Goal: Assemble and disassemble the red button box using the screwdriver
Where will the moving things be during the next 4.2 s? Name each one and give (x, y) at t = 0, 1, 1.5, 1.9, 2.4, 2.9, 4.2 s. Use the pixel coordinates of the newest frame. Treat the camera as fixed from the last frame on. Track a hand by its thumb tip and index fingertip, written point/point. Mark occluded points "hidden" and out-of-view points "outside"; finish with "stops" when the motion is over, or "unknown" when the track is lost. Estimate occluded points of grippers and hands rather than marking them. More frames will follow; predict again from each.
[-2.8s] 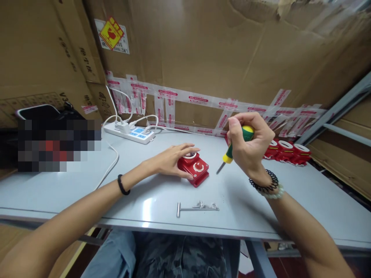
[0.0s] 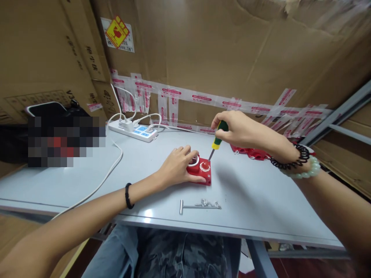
green and yellow screwdriver: (218, 139) (216, 139) (217, 139) (221, 139) (221, 138) (220, 139) (233, 176)
right hand: (216, 132)/(214, 132) (212, 126)/(215, 127) (215, 124)/(216, 123) (220, 127)/(220, 120) (220, 129)/(220, 119) (217, 131)/(220, 118) (204, 160)/(219, 164)

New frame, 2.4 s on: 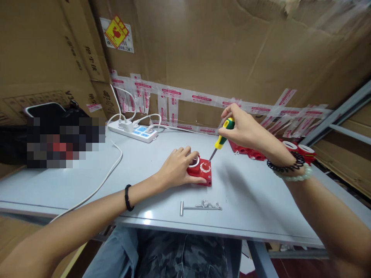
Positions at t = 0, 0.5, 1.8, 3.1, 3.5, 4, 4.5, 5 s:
green and yellow screwdriver: (222, 138) (221, 139) (233, 176) (240, 178) (226, 154) (223, 158) (217, 156) (226, 159)
right hand: (220, 129)/(221, 119) (218, 131)/(220, 118) (205, 160)/(219, 165) (219, 153)/(234, 163) (222, 131)/(230, 143) (214, 139)/(230, 145) (211, 143)/(214, 143) (217, 145)/(234, 146)

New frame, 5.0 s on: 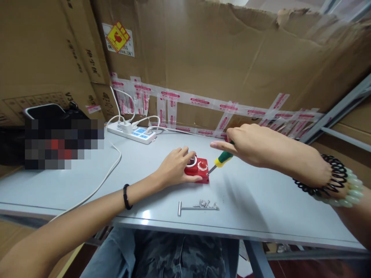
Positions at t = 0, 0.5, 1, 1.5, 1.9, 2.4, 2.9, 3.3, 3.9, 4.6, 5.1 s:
green and yellow screwdriver: (222, 159) (217, 155) (218, 158) (216, 155) (218, 154) (218, 152) (218, 151) (218, 153) (219, 154) (216, 149) (216, 148)
right hand: (214, 147)/(230, 147) (211, 144)/(220, 144) (211, 143)/(220, 141) (213, 143)/(215, 141) (214, 142)/(216, 142) (216, 143)/(215, 136) (217, 141)/(218, 139) (217, 141)/(217, 138) (217, 144)/(217, 139) (215, 148)/(214, 138) (213, 142)/(213, 134)

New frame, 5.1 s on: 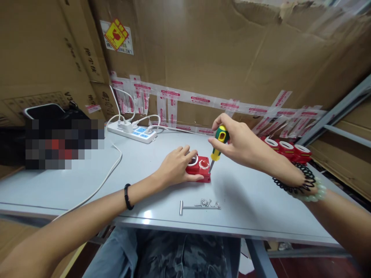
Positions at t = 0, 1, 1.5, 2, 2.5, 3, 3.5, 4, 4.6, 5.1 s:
green and yellow screwdriver: (217, 148) (228, 152) (242, 154) (217, 164) (220, 162) (235, 163) (244, 165) (246, 163) (244, 165) (229, 156)
red button box cover: (199, 165) (199, 166) (196, 164) (195, 164) (197, 161) (204, 150) (211, 144) (214, 140) (211, 143) (206, 148)
white plastic ring: (192, 160) (192, 160) (192, 160) (191, 158) (193, 153) (203, 142) (210, 135) (215, 131) (212, 134) (202, 142)
black square plate with red dot: hidden hidden (190, 160) (190, 160) (190, 160) (190, 160) (193, 164) (193, 162) (143, 157) hidden
small silver screw: hidden (209, 183) (196, 189) (184, 195) hidden hidden hidden hidden hidden hidden
left hand: (204, 178)/(196, 157) (209, 186)/(203, 175) (208, 199)/(200, 194) (193, 178)/(198, 153) (173, 204)/(177, 194) (187, 193)/(187, 195) (201, 168)/(199, 166) (203, 167)/(201, 167) (158, 158)/(154, 159) (186, 143)/(187, 127)
right hand: (214, 141)/(215, 133) (225, 132)/(228, 124) (236, 132)/(240, 122) (206, 180)/(202, 155) (207, 175)/(204, 156) (213, 165)/(210, 152) (217, 159)/(215, 148) (219, 154)/(220, 144) (218, 157)/(217, 146) (212, 164)/(216, 143)

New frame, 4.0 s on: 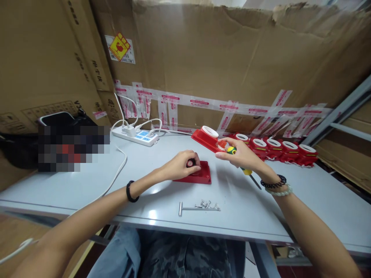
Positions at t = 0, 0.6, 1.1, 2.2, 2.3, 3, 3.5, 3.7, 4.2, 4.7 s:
green and yellow screwdriver: (242, 163) (240, 165) (225, 157) (233, 172) (233, 167) (226, 172) (223, 176) (219, 177) (220, 173) (220, 170)
red button box cover: (210, 141) (208, 144) (202, 149) (211, 150) (211, 151) (207, 147) (207, 149) (206, 149) (201, 148) (202, 142)
white plastic ring: (210, 132) (207, 135) (197, 143) (199, 143) (198, 144) (191, 143) (194, 141) (193, 140) (187, 138) hidden
black square plate with red dot: (190, 163) (143, 159) hidden (146, 154) stops
left hand: (200, 168)/(199, 167) (157, 160)/(154, 161) (182, 144)/(184, 129) (205, 149)/(203, 135) (204, 149)/(203, 137) (203, 150)/(196, 133) (198, 145)/(197, 137) (197, 143)/(195, 138) (191, 127)/(195, 141) (190, 130)/(196, 131)
right hand: (215, 154)/(217, 144) (214, 158)/(214, 147) (208, 165)/(213, 144) (220, 148)/(223, 161) (217, 151)/(222, 163) (212, 161)/(213, 167) (209, 164)/(210, 170) (205, 166)/(209, 172) (198, 169)/(201, 163) (207, 161)/(208, 159)

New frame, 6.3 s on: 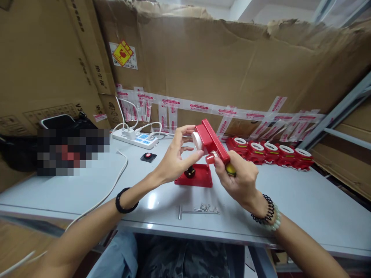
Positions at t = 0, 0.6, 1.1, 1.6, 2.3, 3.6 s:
green and yellow screwdriver: (231, 169) (230, 167) (230, 165) (232, 163) (235, 176) (235, 164)
red button box cover: (211, 142) (201, 144) (209, 141) (211, 142) (206, 155) (179, 140)
red button box base: (194, 175) (194, 175) (194, 175) (194, 175) (194, 175) (180, 147)
white plastic ring: (197, 141) (189, 145) (192, 143) (146, 159) (141, 167) (141, 167)
left hand: (202, 153)/(195, 129) (188, 135)/(194, 154) (195, 142)/(192, 139) (146, 163)/(146, 156) (203, 169)/(212, 138) (170, 144)/(178, 132)
right hand: (214, 159)/(217, 165) (209, 164)/(209, 158) (215, 157)/(215, 159) (218, 154)/(219, 160) (220, 143)/(222, 157) (214, 160)/(216, 148)

